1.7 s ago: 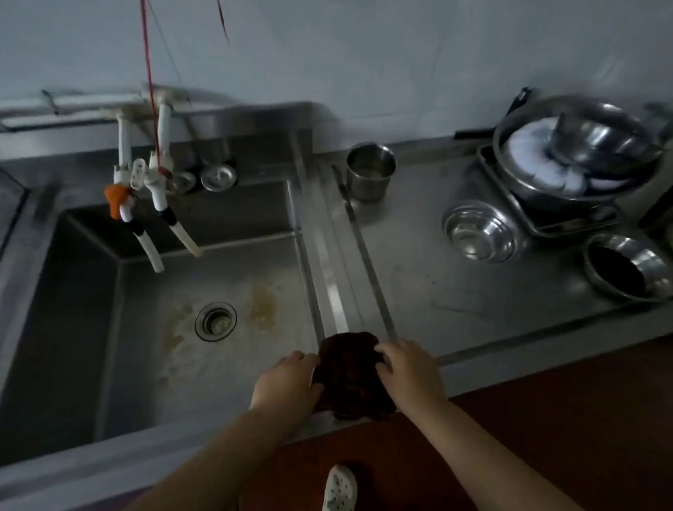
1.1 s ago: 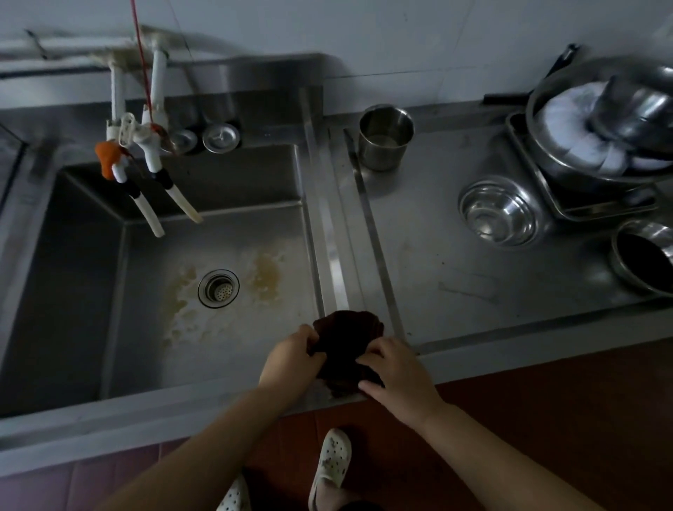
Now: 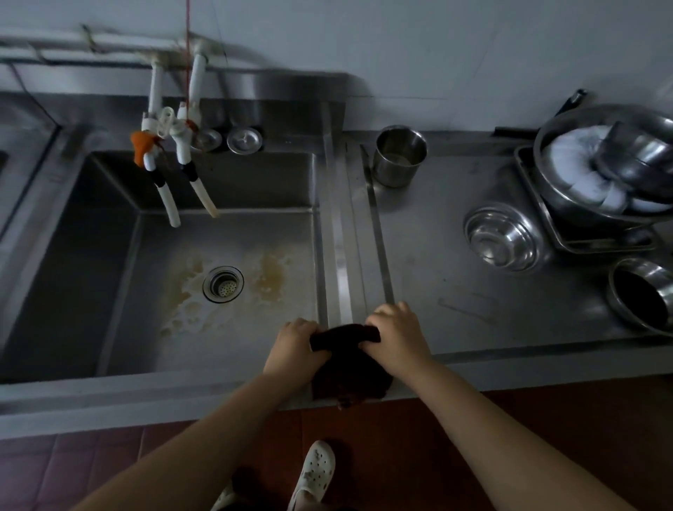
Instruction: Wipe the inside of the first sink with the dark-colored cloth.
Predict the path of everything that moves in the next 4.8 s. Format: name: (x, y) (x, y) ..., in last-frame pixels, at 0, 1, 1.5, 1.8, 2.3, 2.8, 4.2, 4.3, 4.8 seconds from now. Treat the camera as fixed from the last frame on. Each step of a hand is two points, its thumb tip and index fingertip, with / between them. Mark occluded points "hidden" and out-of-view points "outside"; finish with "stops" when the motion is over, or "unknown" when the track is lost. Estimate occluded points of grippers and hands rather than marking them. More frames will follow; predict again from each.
dark maroon cloth: (349, 363) (256, 291) (278, 325) (289, 332) (293, 273) (292, 225) (270, 284) (271, 272) (255, 225)
left hand: (325, 346)/(324, 342) (174, 273)/(177, 267) (200, 287)/(203, 282) (214, 296)/(222, 289) (230, 298)/(240, 267) (239, 304)/(243, 262) (207, 307)/(203, 273) (209, 309)/(204, 272) (212, 317)/(199, 272)
right hand: (361, 337)/(370, 337) (262, 286)/(265, 287) (277, 335)/(281, 328) (274, 345)/(289, 328) (282, 287)/(289, 262) (274, 232)/(288, 215) (248, 300)/(266, 272) (247, 285)/(268, 260) (239, 238)/(250, 214)

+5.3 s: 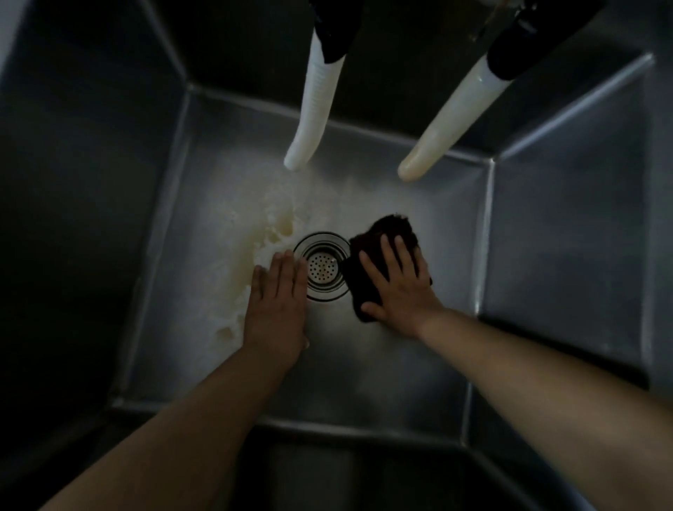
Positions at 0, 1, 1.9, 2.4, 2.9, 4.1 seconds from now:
dark maroon cloth: (385, 267) (382, 258) (277, 205) (408, 214) (318, 172) (329, 149)
left hand: (307, 329)/(296, 253) (237, 297)/(198, 231) (202, 271)/(183, 238) (77, 46)/(83, 49) (48, 67)/(79, 84) (49, 59)/(73, 86)
right hand: (361, 304)/(364, 252) (340, 275)/(371, 231) (251, 234)/(249, 187) (373, 220)/(402, 182) (279, 186)/(307, 144) (298, 149)/(329, 113)

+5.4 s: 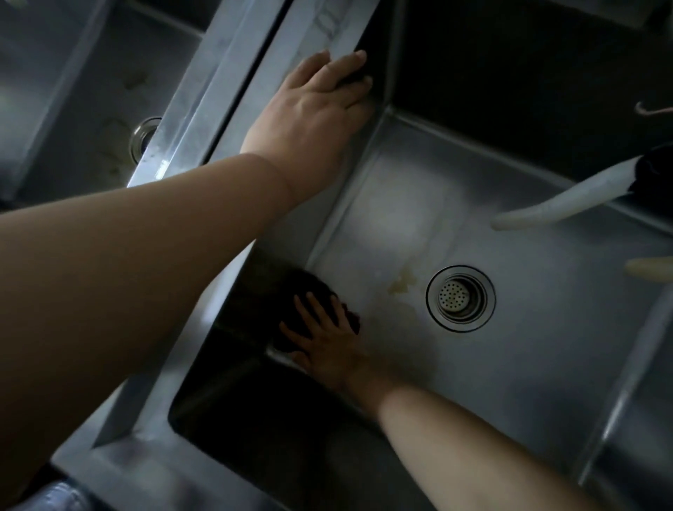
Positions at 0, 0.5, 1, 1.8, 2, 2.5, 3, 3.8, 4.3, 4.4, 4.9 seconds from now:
dark maroon cloth: (316, 316) (370, 302) (449, 214) (482, 367) (479, 346) (321, 330) (396, 388) (504, 327) (473, 312) (472, 311) (477, 314)
left hand: (346, 122)/(369, 94) (350, 123)/(370, 102) (351, 124)/(373, 101) (345, 134)/(364, 111) (340, 138)/(361, 111) (338, 131)/(358, 112) (346, 136)/(356, 113) (384, 347)/(409, 290) (410, 334)/(444, 291) (411, 332)/(444, 291) (411, 338)/(444, 288)
right hand: (295, 352)/(287, 326) (361, 340)/(348, 305) (413, 232)/(429, 194) (448, 384)/(459, 360) (432, 357)/(458, 320) (302, 366)/(286, 336) (394, 435)/(370, 401) (462, 344)/(481, 307) (439, 318)/(453, 300) (436, 310)/(445, 292) (448, 316)/(449, 305)

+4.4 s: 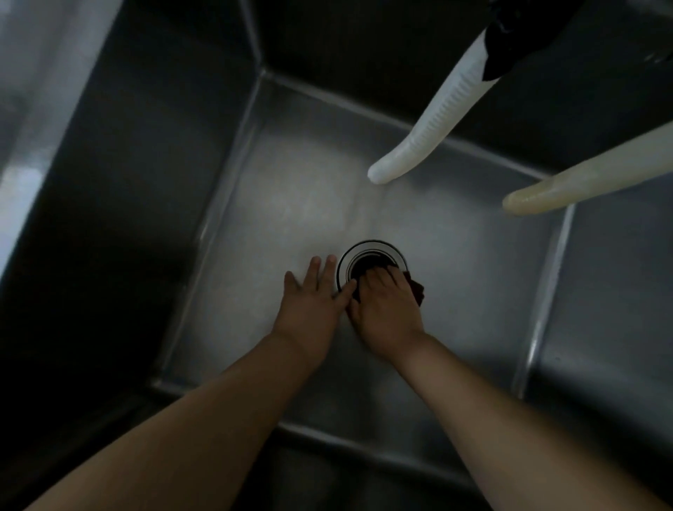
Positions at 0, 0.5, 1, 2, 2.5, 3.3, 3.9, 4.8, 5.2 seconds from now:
dark maroon cloth: (386, 287) (391, 289) (391, 285) (394, 292) (443, 302) (353, 213) (428, 293) (366, 257) (459, 200)
left hand: (325, 322)/(354, 270) (327, 329)/(355, 267) (325, 329)/(356, 267) (322, 326)/(355, 263) (325, 342)/(313, 253) (322, 345)/(309, 253) (322, 343)/(309, 253) (292, 330)/(301, 252) (295, 337)/(299, 249)
right hand: (348, 292)/(358, 272) (362, 296)/(363, 284) (352, 298)/(364, 277) (371, 301)/(367, 289) (411, 317)/(428, 280) (330, 246)/(329, 204) (398, 312)/(410, 273) (348, 273)/(351, 232) (429, 196)/(462, 165)

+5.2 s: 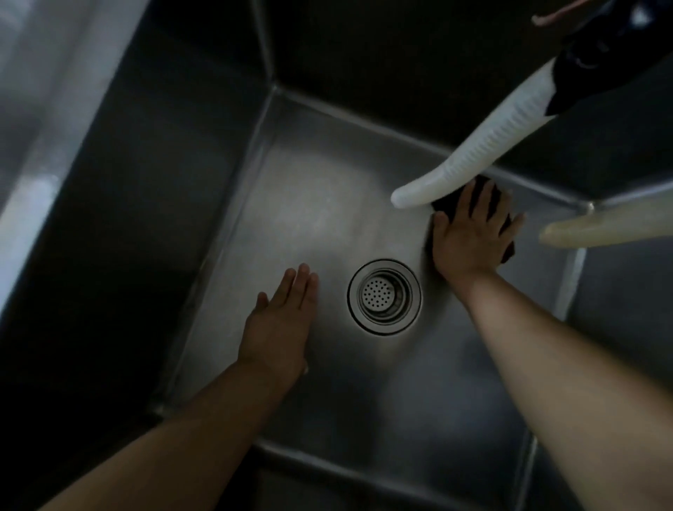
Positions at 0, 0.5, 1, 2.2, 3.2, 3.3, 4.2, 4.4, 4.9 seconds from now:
dark maroon cloth: (473, 219) (296, 173) (470, 222) (311, 187) (450, 319) (435, 331) (454, 395) (377, 359) (303, 237)
left hand: (305, 360)/(310, 268) (304, 356)/(310, 267) (307, 358)/(311, 267) (303, 360)/(311, 268) (303, 359)/(307, 283) (297, 353)/(298, 284) (183, 308)/(189, 251) (62, 288)/(87, 234) (81, 266)/(108, 253)
right hand: (442, 214)/(476, 183) (267, 191)/(267, 151) (438, 225)/(457, 190) (291, 213)/(282, 175) (409, 320)/(436, 286) (392, 341)/(416, 301) (402, 415)/(433, 359) (336, 406)/(351, 351) (256, 256)/(276, 207)

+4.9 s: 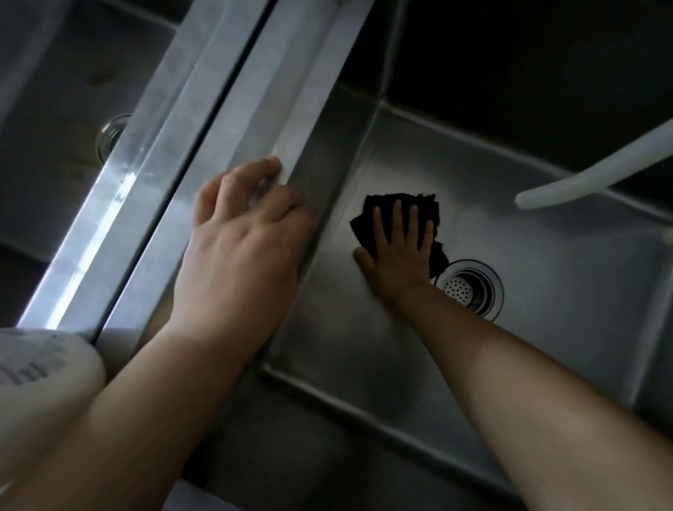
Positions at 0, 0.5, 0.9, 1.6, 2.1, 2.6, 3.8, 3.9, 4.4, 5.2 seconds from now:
dark maroon cloth: (400, 234) (362, 316) (465, 374) (316, 354) (500, 390) (586, 417) (562, 408) (585, 385) (580, 477) (394, 463)
left hand: (290, 235)/(304, 228) (288, 237)/(299, 236) (286, 243)/(297, 240) (289, 238)/(296, 237) (383, 318)/(382, 306) (407, 365)/(400, 351) (387, 376)/(404, 334) (390, 372)/(405, 333) (399, 368)/(409, 334) (384, 348)/(390, 319)
right hand: (357, 247)/(377, 207) (343, 344)/(334, 305) (436, 398)/(444, 348) (310, 393)/(280, 370) (473, 429)/(464, 375) (527, 414)/(571, 382) (530, 435)/(542, 385) (543, 402)/(565, 357) (575, 489)/(565, 435) (376, 450)/(381, 446)

